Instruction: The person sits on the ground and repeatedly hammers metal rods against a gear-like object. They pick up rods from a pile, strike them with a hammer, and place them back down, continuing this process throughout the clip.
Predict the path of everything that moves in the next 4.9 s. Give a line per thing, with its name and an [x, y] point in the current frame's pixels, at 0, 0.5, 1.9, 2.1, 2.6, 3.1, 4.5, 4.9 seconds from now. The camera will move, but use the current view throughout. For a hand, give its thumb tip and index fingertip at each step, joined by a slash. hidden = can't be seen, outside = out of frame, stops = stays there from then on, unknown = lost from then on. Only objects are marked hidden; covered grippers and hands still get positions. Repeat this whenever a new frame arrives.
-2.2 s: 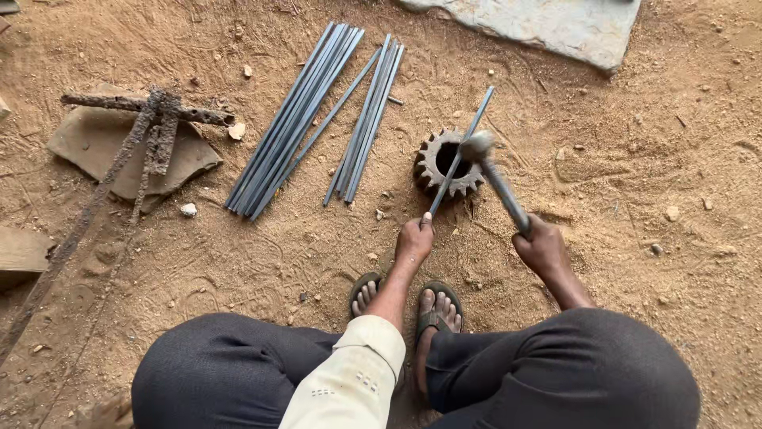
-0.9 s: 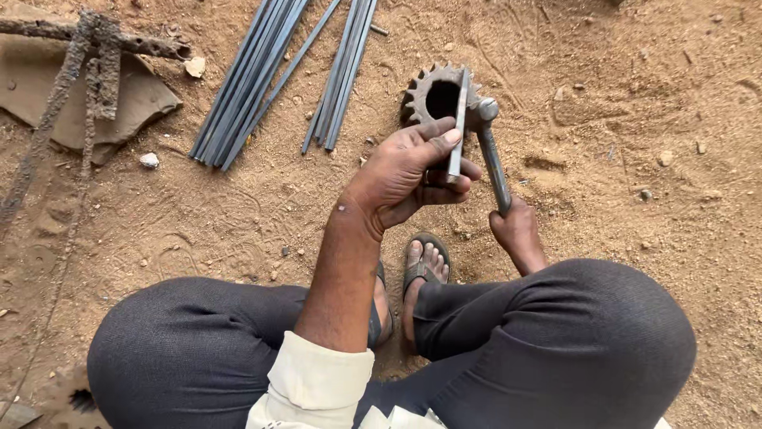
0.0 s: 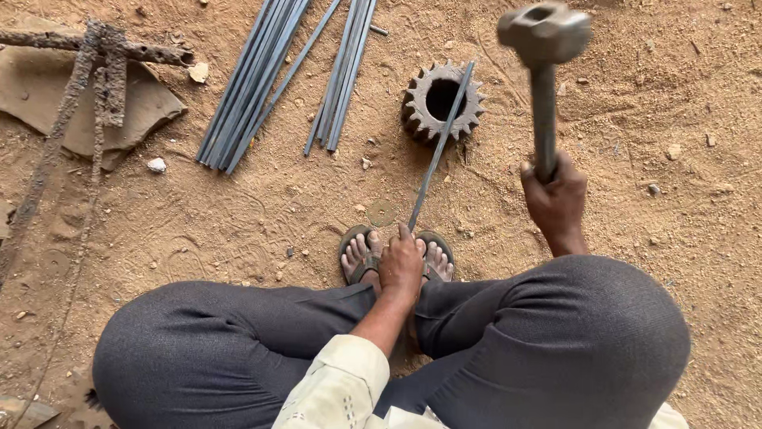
metal-handled hammer: [543, 86] [514, 123] [488, 146] [489, 147] [534, 119] [499, 157] [490, 154] [488, 156]
square steel rod: [442, 145] [436, 152] [457, 115] [454, 127] [448, 118] [450, 119] [470, 99] [468, 100]
left hand: [419, 239]/[400, 225] [417, 231]/[409, 231] [446, 111]/[468, 105] [440, 132]/[460, 129] [429, 151]/[446, 163] [434, 154]/[447, 163] [458, 106]/[484, 105] [456, 108]/[487, 104]
right hand: [528, 165]/[535, 172] [517, 198]/[523, 178] [493, 211]/[493, 207] [495, 213]/[496, 209] [519, 181]/[529, 191] [514, 221]/[516, 216] [500, 217]/[503, 210] [498, 217]/[502, 212]

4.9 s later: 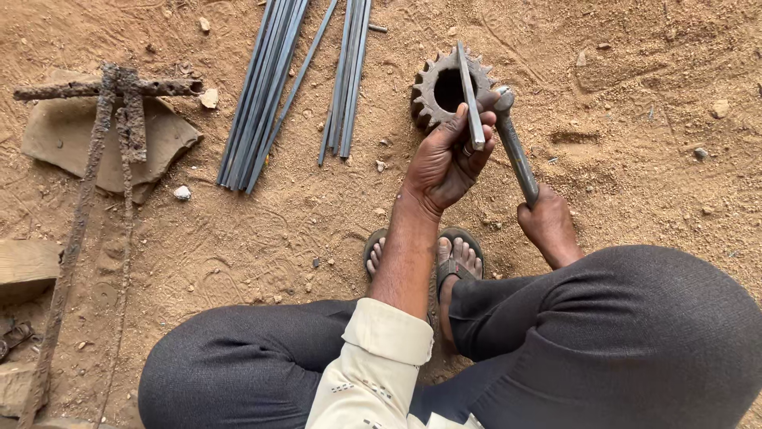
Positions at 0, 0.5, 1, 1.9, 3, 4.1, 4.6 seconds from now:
metal-handled hammer: [510, 141] [507, 140] [546, 105] [507, 149] [514, 152] [512, 150] [511, 130]
square steel rod: [469, 95] [459, 86] [463, 65] [451, 79] [469, 101] [469, 104] [447, 103]
left hand: [457, 106]/[490, 96] [461, 127]/[487, 139] [447, 135]/[454, 155] [433, 149]/[454, 155] [459, 119]/[490, 116] [455, 120]/[496, 110] [433, 179]/[437, 195]
right hand: [528, 205]/[532, 199] [523, 210]/[526, 202] [533, 184]/[545, 193] [525, 215]/[524, 211] [524, 210]/[527, 206] [523, 213]/[526, 207] [525, 201]/[531, 193]

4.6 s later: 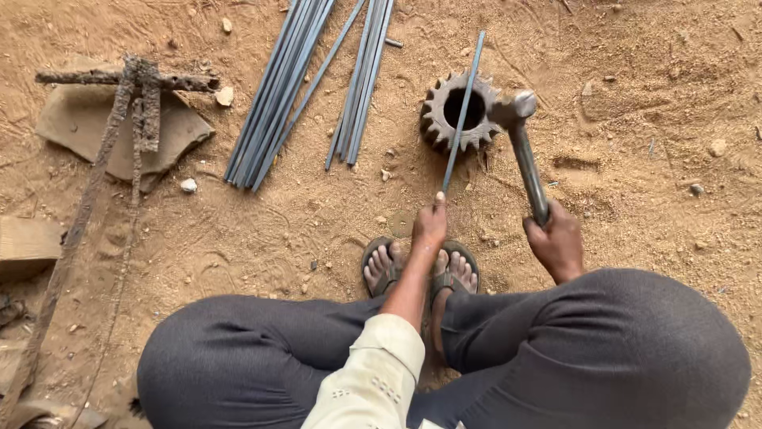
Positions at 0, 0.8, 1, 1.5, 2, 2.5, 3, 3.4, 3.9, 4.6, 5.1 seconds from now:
metal-handled hammer: [522, 149] [512, 167] [514, 168] [517, 157] [518, 158] [522, 148] [524, 123] [534, 77] [515, 153] [525, 161] [521, 151]
square steel rod: [462, 117] [451, 145] [463, 149] [483, 118] [479, 116] [465, 137] [466, 147] [461, 144] [461, 148] [500, 123] [494, 112]
left hand: [441, 188]/[443, 205] [446, 167]/[454, 174] [460, 162]/[468, 169] [472, 123]/[489, 108] [464, 118]/[484, 104] [449, 209]/[452, 218] [446, 208]/[448, 219] [442, 209]/[445, 220] [453, 181]/[460, 188] [489, 125]/[515, 130] [479, 121]/[509, 117]
right hand: [529, 218]/[536, 211] [534, 226]/[537, 217] [529, 225]/[532, 214] [529, 222]/[531, 216] [527, 219]/[531, 213] [529, 225]/[535, 211] [542, 178]/[543, 180] [543, 152]/[544, 141] [534, 222]/[538, 212] [529, 214]/[535, 203] [529, 216]/[533, 208]

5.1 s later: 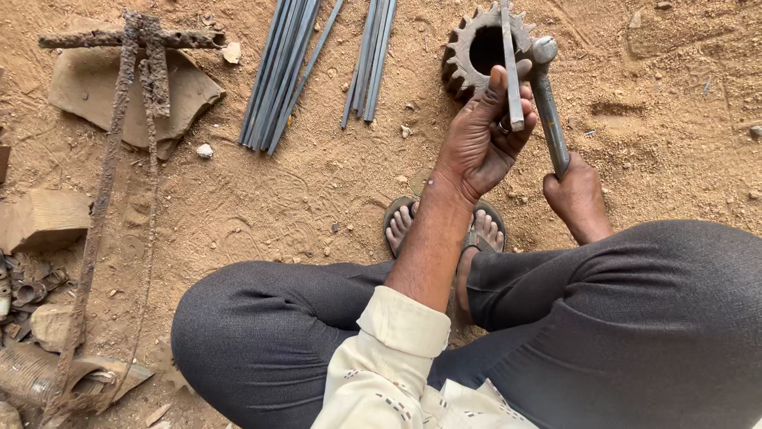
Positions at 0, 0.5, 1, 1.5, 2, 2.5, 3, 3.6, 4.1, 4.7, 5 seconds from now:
metal-handled hammer: [547, 107] [547, 110] [546, 109] [560, 89] [538, 121] [549, 120] [551, 133] [551, 146] [548, 119] [563, 101] [577, 83]
square steel rod: [511, 64] [513, 70] [496, 84] [494, 60] [488, 77] [517, 73] [516, 67] [520, 54] [522, 55] [509, 43] [514, 26]
left hand: [492, 77]/[529, 70] [493, 77]/[530, 75] [494, 147]/[499, 147] [474, 139]/[479, 145] [473, 126]/[500, 133] [505, 89]/[535, 82] [502, 83]/[541, 66] [509, 92]/[546, 68] [505, 89]/[545, 91] [481, 129]/[478, 134] [487, 102]/[483, 120]
right hand: [554, 180]/[560, 171] [555, 181]/[561, 173] [553, 184]/[558, 175] [558, 160]/[564, 159] [550, 191]/[550, 185] [553, 185]/[555, 178] [549, 185]/[555, 178] [548, 185]/[557, 177] [548, 186]/[553, 178] [546, 180]/[557, 171] [558, 171]/[569, 176]

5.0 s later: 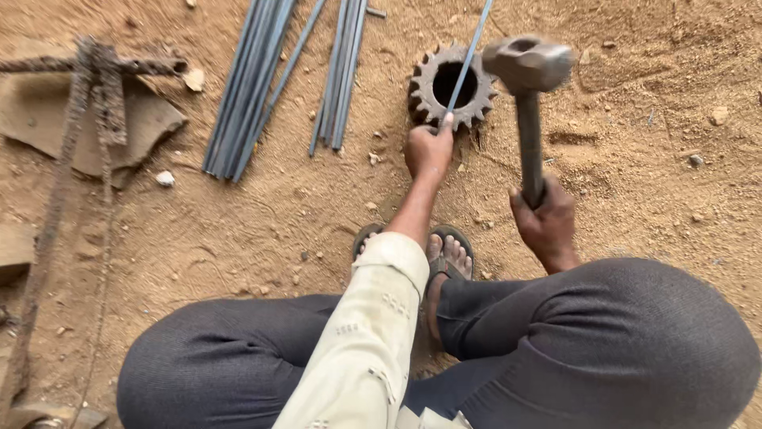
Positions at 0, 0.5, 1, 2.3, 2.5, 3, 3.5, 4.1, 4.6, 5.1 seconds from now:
metal-handled hammer: [529, 110] [515, 112] [499, 125] [506, 135] [526, 107] [510, 112] [505, 120] [501, 125] [499, 116] [507, 129]
square steel rod: [469, 54] [470, 36] [455, 65] [459, 69] [454, 66] [461, 54] [397, 59] [398, 108] stops
square steel rod: hidden hidden hidden hidden hidden hidden hidden [339, 25] [455, 35] [468, 133]
left hand: [447, 125]/[444, 142] [444, 126]/[444, 140] [454, 128]/[460, 128] [452, 140]/[455, 152] [442, 128]/[439, 139] [447, 131]/[452, 139] [396, 135]/[397, 139] [334, 107]/[325, 103] [435, 165]/[437, 164] [461, 166]/[472, 175]
right hand: [516, 192]/[526, 196] [525, 191]/[526, 180] [520, 203]/[525, 191] [516, 208]/[521, 203] [520, 185]/[531, 192] [530, 186]/[532, 177] [526, 190]/[530, 178] [517, 190]/[524, 183] [514, 185]/[524, 172] [512, 196]/[521, 182]

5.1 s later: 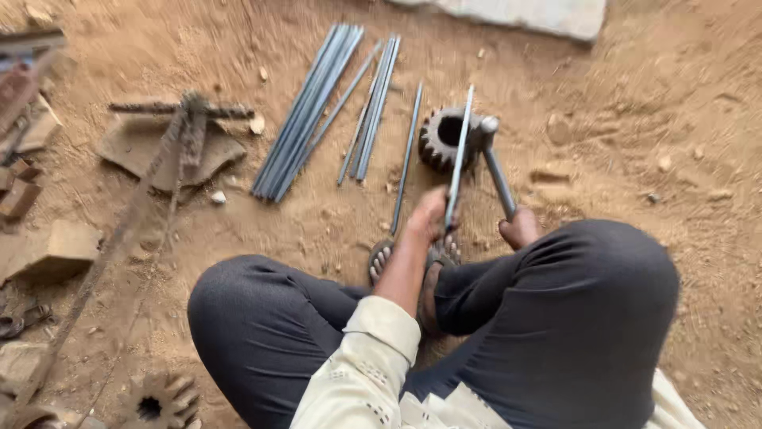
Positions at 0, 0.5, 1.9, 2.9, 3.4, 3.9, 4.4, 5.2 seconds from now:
metal-handled hammer: [493, 167] [499, 173] [542, 144] [532, 112] [507, 112] [496, 107] [485, 159] [487, 157]
square steel rod: [460, 157] [469, 120] [472, 129] [450, 164] [438, 165] [435, 181] [454, 139] [469, 121]
left hand: [456, 183]/[464, 189] [460, 134]/[479, 138] [454, 173]/[456, 188] [423, 230]/[428, 248] [411, 241]/[417, 250] [411, 246]/[416, 266] [446, 183]/[462, 192] [462, 130]/[481, 139]
right hand: [501, 220]/[508, 211] [505, 221]/[510, 214] [524, 196]/[533, 204] [521, 166]/[527, 174] [512, 164]/[517, 170] [514, 162]/[515, 154] [501, 218]/[503, 216] [496, 216]/[496, 215]

